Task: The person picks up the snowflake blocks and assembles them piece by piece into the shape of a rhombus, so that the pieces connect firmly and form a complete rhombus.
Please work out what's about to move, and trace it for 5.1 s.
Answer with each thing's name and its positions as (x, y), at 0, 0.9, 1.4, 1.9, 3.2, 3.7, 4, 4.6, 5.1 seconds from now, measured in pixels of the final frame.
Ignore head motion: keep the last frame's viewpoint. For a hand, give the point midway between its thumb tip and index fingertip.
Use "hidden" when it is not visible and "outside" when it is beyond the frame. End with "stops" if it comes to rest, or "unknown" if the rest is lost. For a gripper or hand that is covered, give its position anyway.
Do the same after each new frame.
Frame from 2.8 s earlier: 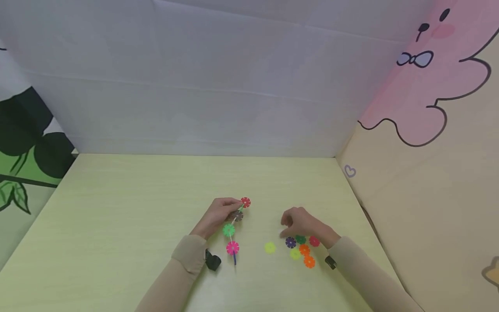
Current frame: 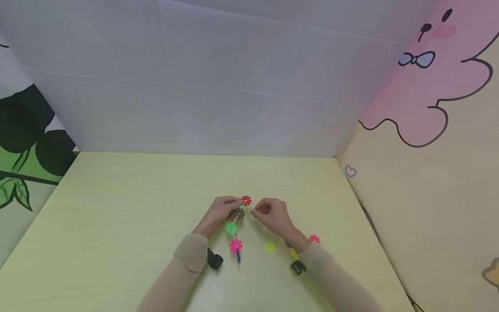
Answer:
chain of assembled snowflake blocks: (235, 227) (235, 230) (235, 230) (235, 231) (234, 233) (237, 235) stops

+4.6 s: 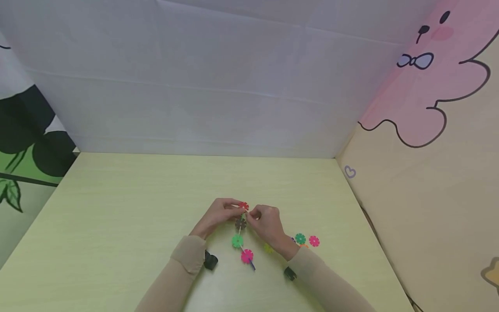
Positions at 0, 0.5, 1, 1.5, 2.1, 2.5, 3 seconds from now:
chain of assembled snowflake blocks: (239, 237) (240, 237) (241, 237) (245, 243) (249, 247) (237, 235) (237, 237)
white snowflake block: (247, 213) (248, 213) (248, 213) (251, 218) (253, 222) (243, 211) (243, 214)
right hand: (241, 215) (241, 215) (241, 215) (244, 220) (246, 224) (240, 215) (280, 222)

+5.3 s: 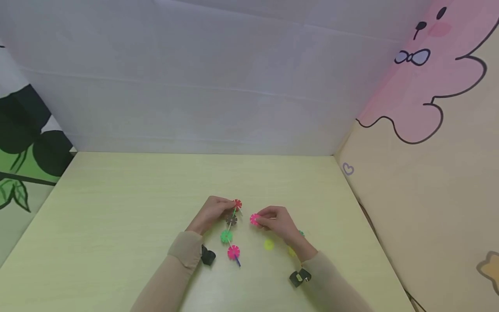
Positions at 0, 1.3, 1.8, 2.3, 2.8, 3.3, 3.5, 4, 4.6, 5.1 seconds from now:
pink snowflake block: (255, 219) (245, 222) stops
right hand: (250, 218) (240, 219) stops

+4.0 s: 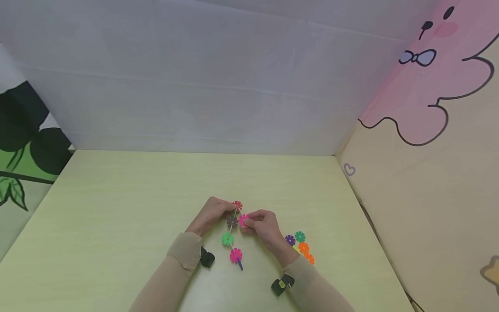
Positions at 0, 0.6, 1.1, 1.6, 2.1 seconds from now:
white snowflake block: (240, 212) (242, 212) (242, 212) (237, 212) (229, 216)

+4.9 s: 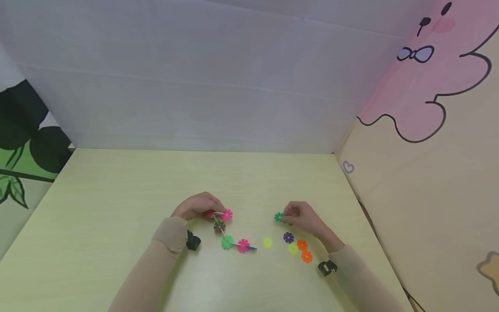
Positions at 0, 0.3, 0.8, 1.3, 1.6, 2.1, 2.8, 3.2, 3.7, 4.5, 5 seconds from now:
dark green snowflake block: (279, 217) (256, 215) (240, 215) (238, 215) (238, 215) (238, 215) (238, 214) (237, 214) stops
right hand: (275, 217) (250, 215) (235, 217) (233, 217) (233, 217) (232, 218) (232, 217) (231, 217) (230, 217) (228, 217) (231, 214)

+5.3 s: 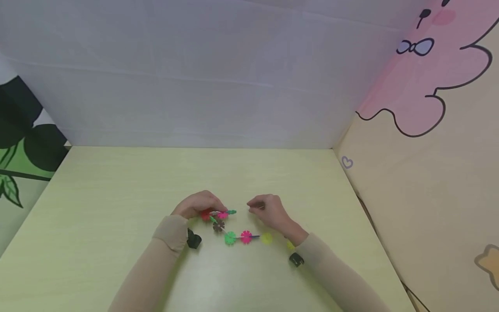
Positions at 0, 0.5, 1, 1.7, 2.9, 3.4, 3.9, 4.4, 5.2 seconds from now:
purple snowflake block: (288, 232) (288, 232) (288, 232) (287, 232) (287, 229) (278, 223) (251, 212) (242, 212) (239, 213)
right hand: (242, 207) (267, 211) (278, 228) (280, 232) (280, 229) (272, 221) (245, 211) (238, 211) (234, 212)

